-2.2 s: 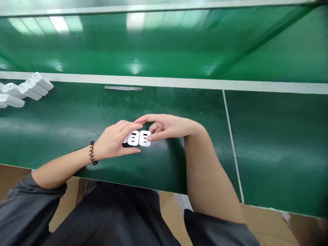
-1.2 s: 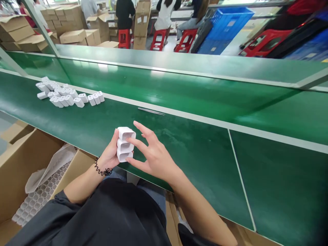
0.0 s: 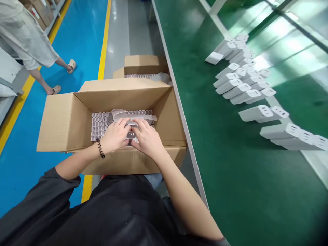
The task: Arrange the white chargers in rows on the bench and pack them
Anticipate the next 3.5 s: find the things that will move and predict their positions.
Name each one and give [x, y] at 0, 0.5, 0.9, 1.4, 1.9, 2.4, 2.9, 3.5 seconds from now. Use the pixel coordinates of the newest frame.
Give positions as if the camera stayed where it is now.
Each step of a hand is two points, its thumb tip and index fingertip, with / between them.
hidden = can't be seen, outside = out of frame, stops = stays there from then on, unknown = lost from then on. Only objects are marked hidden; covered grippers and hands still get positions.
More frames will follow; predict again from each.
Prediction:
three white chargers: [131, 135] [111, 136] [140, 138] hidden hidden hidden hidden hidden
left hand: [128, 138]/[130, 131] [111, 140]/[111, 135] [140, 140]/[139, 135] [144, 141]/[144, 136] [145, 138]/[140, 135] [145, 140]/[141, 137] [143, 142]/[141, 140] [146, 139]/[146, 141]
right hand: [133, 138]/[131, 132] [168, 136]/[167, 129] [168, 145]/[165, 140] [168, 146]/[163, 141] stops

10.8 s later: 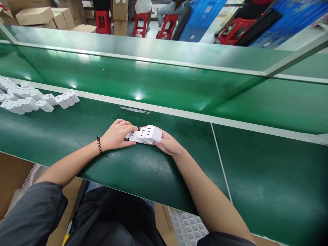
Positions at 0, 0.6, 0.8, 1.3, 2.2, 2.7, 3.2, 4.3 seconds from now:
three white chargers: [132, 136] [128, 137] [131, 139] [131, 135] [125, 135] [126, 141] stops
pair of white chargers: [150, 135] [147, 140] [150, 135] [155, 133] [146, 141] [146, 145] stops
left hand: [135, 142]/[137, 131] [144, 148]/[144, 132] [142, 146]/[141, 133] [136, 143]/[140, 128] [130, 141]/[135, 131] [130, 149]/[136, 137] [117, 148]/[129, 130] [114, 153]/[129, 134]
right hand: [151, 135]/[145, 128] [149, 141]/[144, 132] [155, 130]/[152, 125] [157, 135]/[156, 121] [148, 151]/[145, 134] [137, 150]/[137, 138] [137, 153]/[139, 135] [135, 153]/[135, 142]

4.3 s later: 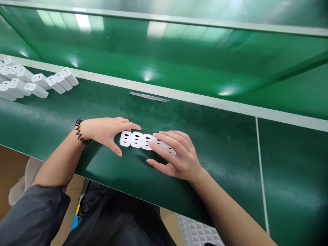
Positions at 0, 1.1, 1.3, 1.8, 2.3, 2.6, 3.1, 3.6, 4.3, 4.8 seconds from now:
three white chargers: [137, 140] [142, 111] [143, 107] [145, 108] [145, 112] [143, 110] [143, 111] [143, 110] [139, 107] [139, 107]
left hand: [121, 154]/[139, 129] [134, 121]/[140, 93] [137, 119]/[142, 92] [144, 117]/[140, 89] [141, 121]/[143, 102] [142, 115]/[143, 102] [140, 115]/[145, 102] [142, 116]/[143, 102] [153, 142]/[161, 115] [156, 152]/[172, 135]
right hand: [148, 156]/[150, 144] [146, 117]/[141, 115] [147, 115]/[142, 111] [155, 124]/[149, 101] [154, 121]/[147, 103] [156, 118]/[144, 103] [157, 118]/[144, 103] [154, 117]/[144, 103] [169, 139]/[163, 112] [163, 151]/[161, 138]

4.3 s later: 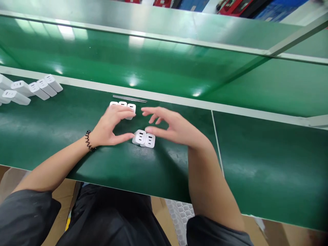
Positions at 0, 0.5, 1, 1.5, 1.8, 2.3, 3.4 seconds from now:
pair of white chargers: [144, 139] [143, 139] [143, 138] [133, 137] [116, 144] [52, 208] [37, 239]
left hand: [133, 136]/[136, 112] [138, 146]/[149, 129] [138, 144]/[148, 124] [137, 148]/[142, 123] [112, 137]/[119, 121] [37, 205]/[43, 189] [39, 236]/[37, 236]
right hand: [146, 132]/[140, 111] [144, 144]/[142, 133] [142, 144]/[140, 128] [133, 147]/[138, 121] [127, 162]/[128, 147] [60, 204]/[55, 206] [38, 199]/[38, 196]

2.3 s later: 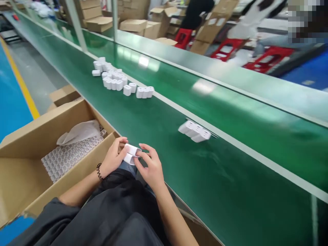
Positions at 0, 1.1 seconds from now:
pair of white chargers: [131, 154] [71, 174]
left hand: [128, 146]/[127, 141] [73, 173]/[71, 172]
right hand: [136, 156]/[134, 155] [101, 147]/[100, 146]

